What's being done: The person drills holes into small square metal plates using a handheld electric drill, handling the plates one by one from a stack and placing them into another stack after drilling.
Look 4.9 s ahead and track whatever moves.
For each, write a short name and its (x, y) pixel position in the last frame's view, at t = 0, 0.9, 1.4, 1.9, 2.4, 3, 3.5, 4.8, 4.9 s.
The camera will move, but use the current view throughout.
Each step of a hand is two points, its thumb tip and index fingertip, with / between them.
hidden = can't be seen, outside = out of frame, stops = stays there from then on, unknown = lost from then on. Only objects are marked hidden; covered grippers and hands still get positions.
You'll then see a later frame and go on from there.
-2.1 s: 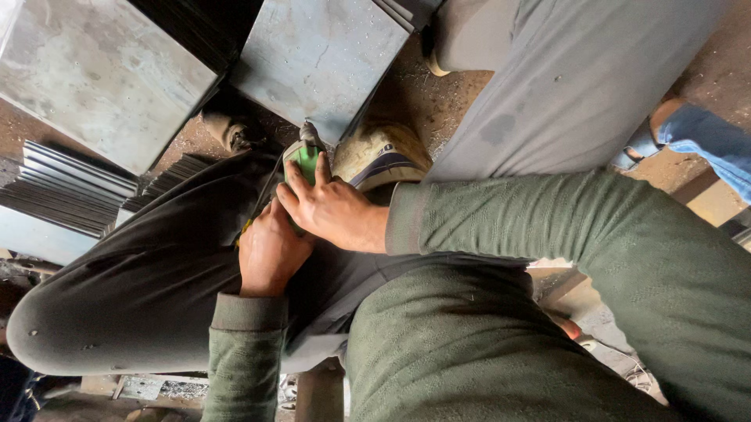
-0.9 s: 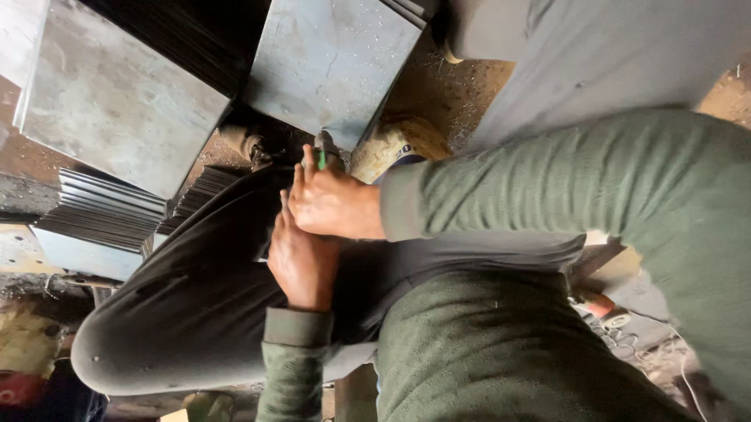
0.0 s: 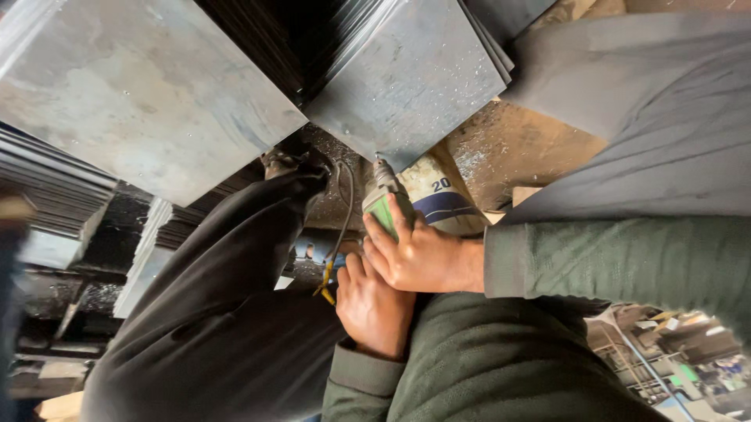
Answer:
green electric drill: (385, 209) (386, 211) (385, 211) (381, 212) (382, 214) (386, 218) (391, 220) (417, 193) (417, 192)
left hand: (402, 263)/(373, 243) (393, 265)/(376, 254) (396, 262)/(375, 249) (394, 263)/(370, 253) (393, 265)/(374, 263) (402, 266)/(378, 261) (402, 265)/(384, 263) (416, 245)/(408, 235) (415, 245)/(407, 233)
right hand: (383, 253)/(371, 231) (384, 251)/(372, 229) (382, 255)/(371, 233) (379, 254)/(366, 233) (381, 260)/(369, 238) (385, 261)/(373, 241) (390, 261)/(379, 239) (425, 228)/(407, 209) (424, 227)/(406, 209)

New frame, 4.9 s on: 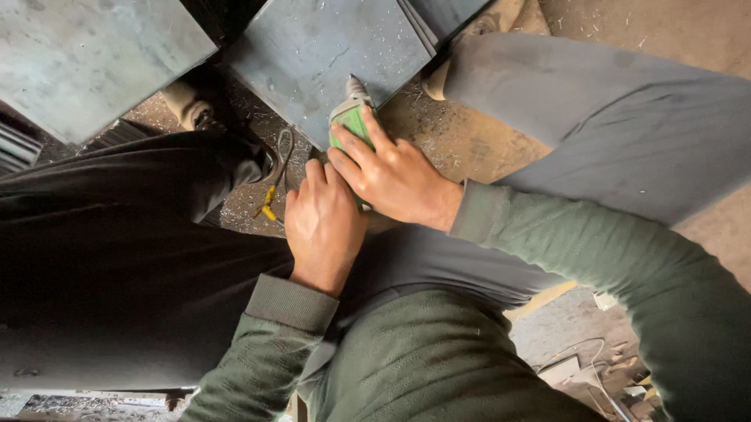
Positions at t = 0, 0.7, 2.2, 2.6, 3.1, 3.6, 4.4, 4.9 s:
green electric drill: (351, 127) (355, 123) (355, 72) (357, 69) (353, 78) (350, 77) (355, 76) (335, 94)
left hand: (343, 193)/(335, 175) (351, 197)/(340, 177) (367, 154)/(341, 75) (371, 154)/(342, 79) (368, 151)/(337, 91) (368, 155)/(339, 100) (374, 180)/(337, 88) (348, 176)/(282, 101)
right hand: (355, 170)/(336, 142) (358, 171)/(340, 142) (361, 80)/(355, 88) (363, 81)/(361, 89) (359, 80)/(355, 89) (356, 70)/(349, 81) (359, 83)/(356, 92) (316, 142)/(306, 116)

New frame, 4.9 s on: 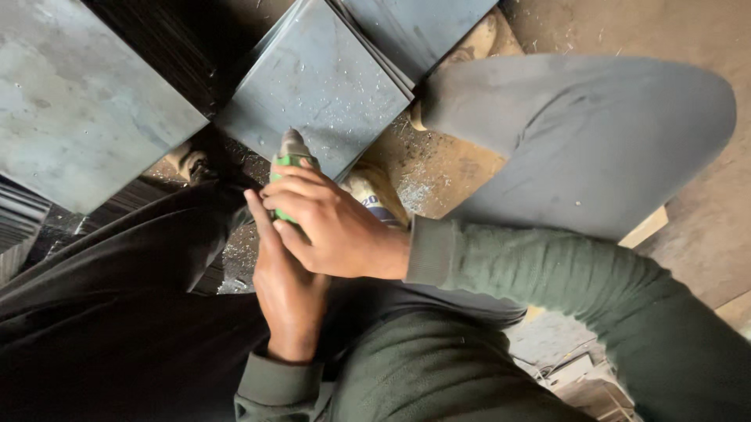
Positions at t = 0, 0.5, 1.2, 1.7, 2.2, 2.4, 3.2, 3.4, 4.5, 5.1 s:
green electric drill: (291, 173) (273, 188) (275, 182) (275, 184) (277, 178) (272, 172) stops
left hand: (318, 240)/(242, 194) (299, 233)/(245, 206) (302, 225)/(245, 201) (298, 221)/(257, 180) (307, 218)/(244, 178) (310, 221)/(241, 176) (301, 221)/(245, 178) (303, 221)/(243, 181) (303, 223)/(245, 181) (304, 212)/(241, 165)
right hand: (278, 224)/(267, 200) (259, 241)/(240, 200) (263, 239)/(244, 195) (253, 216)/(261, 189) (262, 216)/(244, 184) (258, 210)/(239, 175) (253, 202)/(235, 166) (252, 203)/(234, 165) (247, 194)/(233, 158) (256, 200)/(241, 165)

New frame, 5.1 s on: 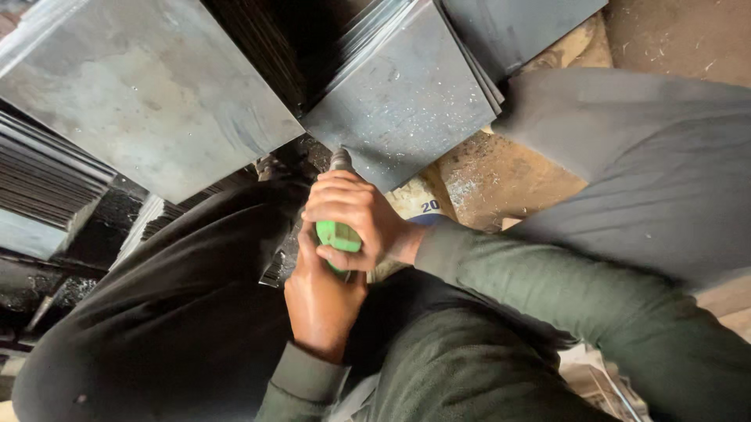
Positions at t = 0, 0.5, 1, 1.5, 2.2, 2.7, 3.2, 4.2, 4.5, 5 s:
green electric drill: (338, 217) (332, 223) (331, 215) (332, 208) (331, 193) (337, 191) (348, 189) (338, 127) (335, 123) (332, 117)
left hand: (358, 254)/(306, 209) (353, 253)/(310, 218) (349, 244)/(315, 209) (348, 240)/(314, 200) (348, 234)/(314, 192) (351, 233)/(327, 186) (358, 232)/(329, 179) (359, 214)/(313, 147) (358, 217)/(318, 155) (349, 187)/(314, 151)
right hand: (320, 249)/(308, 214) (308, 250)/(308, 227) (302, 246)/(313, 219) (303, 235)/(313, 209) (295, 217)/(304, 188) (301, 212)/(310, 184) (317, 212)/(323, 188) (307, 144)/(293, 108) (298, 128)/(285, 94) (299, 128)/(287, 95)

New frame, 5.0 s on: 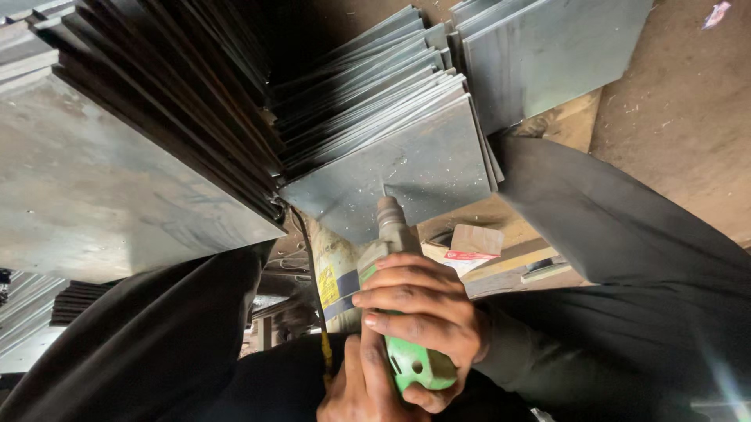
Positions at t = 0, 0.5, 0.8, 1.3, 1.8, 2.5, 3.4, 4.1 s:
green electric drill: (402, 302) (404, 300) (404, 298) (405, 298) (400, 237) (225, 75) outside outside
square metal plate: (394, 172) (394, 172) (394, 172) (394, 172) (394, 172) (394, 172) (394, 172) (436, 120)
left hand: (414, 366)/(366, 310) (399, 354)/(368, 313) (386, 355)/(368, 313) (416, 363)/(368, 302) (413, 345)/(374, 325) (379, 361)/(314, 398) (309, 192)/(208, 274) (346, 140)/(317, 135)
right hand: (408, 389)/(372, 316) (407, 388)/(376, 314) (410, 391)/(377, 313) (409, 404)/(372, 325) (418, 403)/(386, 344) (583, 188)/(572, 164) (514, 141)/(521, 127) (522, 135)/(527, 121)

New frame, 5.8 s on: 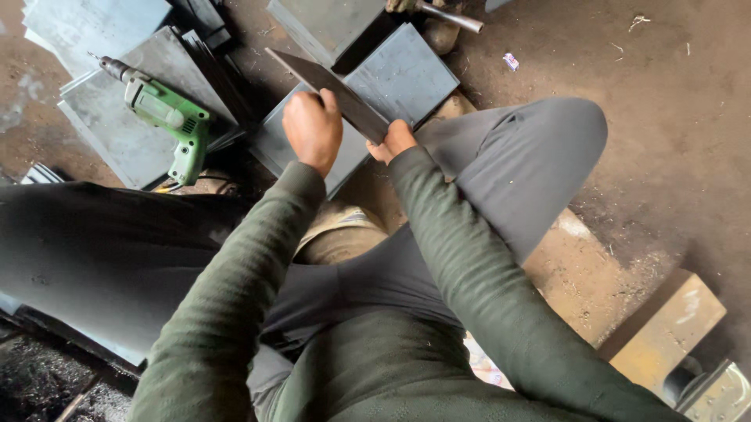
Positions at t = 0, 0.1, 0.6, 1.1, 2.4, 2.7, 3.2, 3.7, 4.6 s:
square metal plate: (336, 96) (329, 93) (108, 104) outside (131, 352) (128, 343) (132, 352) (138, 351) (130, 351)
left hand: (327, 87)/(323, 108) (312, 88)/(310, 109) outside outside (80, 380)/(65, 391) (85, 368)/(67, 387) (95, 370)/(72, 395) (108, 385)/(87, 406) (172, 415)/outside
right hand: (407, 115)/(383, 116) (405, 115)/(380, 114) (269, 87)/(236, 80) (116, 413)/(112, 421) (125, 302)/(90, 286) (123, 290)/(92, 277) (127, 302)/(107, 288) (129, 298)/(112, 286) (116, 289)/(117, 274)

